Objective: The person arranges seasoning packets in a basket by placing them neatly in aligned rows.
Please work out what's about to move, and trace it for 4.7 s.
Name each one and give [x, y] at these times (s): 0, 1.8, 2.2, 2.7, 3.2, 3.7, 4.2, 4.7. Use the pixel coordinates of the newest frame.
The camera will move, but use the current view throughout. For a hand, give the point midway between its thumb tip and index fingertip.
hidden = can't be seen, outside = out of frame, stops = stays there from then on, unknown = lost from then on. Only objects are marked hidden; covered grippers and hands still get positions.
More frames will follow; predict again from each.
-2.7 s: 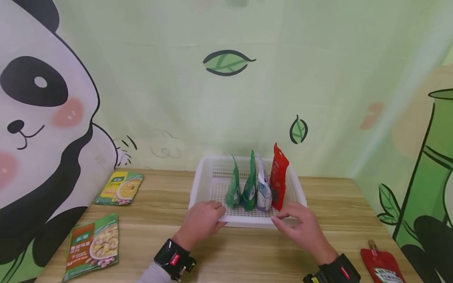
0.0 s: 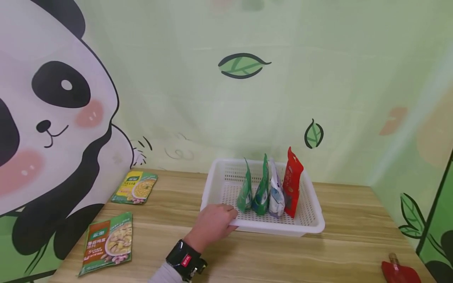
red Heinz ketchup pouch: [401, 274] [349, 251] [321, 240] [299, 234] [289, 236] [282, 235] [274, 241] [270, 248]
left hand: [233, 215] [234, 216] [239, 217] [262, 218] [269, 206] [264, 206] [261, 206] [260, 208]

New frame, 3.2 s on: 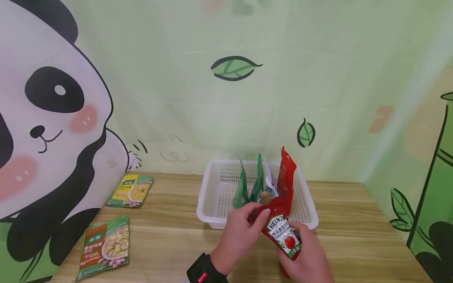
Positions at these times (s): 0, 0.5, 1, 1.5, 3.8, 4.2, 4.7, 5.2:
red Heinz ketchup pouch: [282, 232] [275, 232] [268, 237] [263, 243] [252, 212] [245, 220] [232, 213] [230, 197]
left hand: [264, 205] [260, 204] [256, 204] [256, 207] [249, 205] [240, 199] [231, 189] [229, 175]
right hand: [275, 227] [269, 228] [265, 226] [249, 234] unknown

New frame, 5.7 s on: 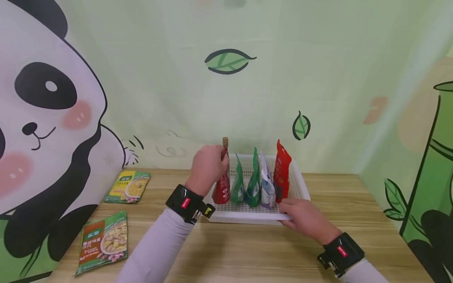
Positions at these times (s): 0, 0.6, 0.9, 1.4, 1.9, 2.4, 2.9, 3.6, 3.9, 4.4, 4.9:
yellow and green corn soup packet: [128, 186] [128, 186] [128, 186] [128, 186] [128, 186] [128, 186] [128, 186] [131, 185] [131, 186] [135, 189] [139, 192]
left hand: [222, 157] [221, 158] [222, 161] [221, 166] [221, 168] [196, 157] [147, 178] [130, 188] [130, 189] [130, 190] [135, 191]

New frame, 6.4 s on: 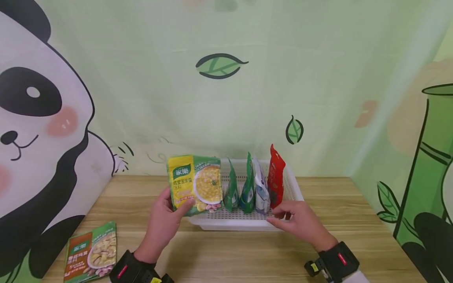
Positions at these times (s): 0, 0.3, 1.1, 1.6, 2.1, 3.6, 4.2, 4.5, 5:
yellow and green corn soup packet: [195, 185] [211, 193] [238, 209] [243, 212] [249, 202] [239, 195] [234, 193] [230, 193] [213, 196]
left hand: [192, 188] [206, 193] [229, 208] [232, 210] [225, 198] [240, 192] [230, 197] [227, 198] [211, 191]
right hand: [262, 213] [259, 210] [244, 214] [242, 217] [244, 208] [234, 213] [240, 224] [252, 220] [263, 219]

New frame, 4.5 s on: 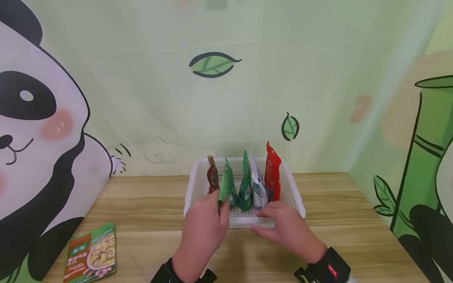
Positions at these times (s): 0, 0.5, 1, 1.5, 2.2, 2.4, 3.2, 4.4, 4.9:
yellow and green corn soup packet: [224, 191] [207, 195] [197, 187] [197, 180] [204, 181] [204, 184] [203, 199] [206, 185] [205, 186]
left hand: [223, 196] [207, 190] [195, 178] [197, 170] [201, 169] [203, 171] [208, 172] [206, 186] [203, 186]
right hand: [249, 218] [261, 217] stops

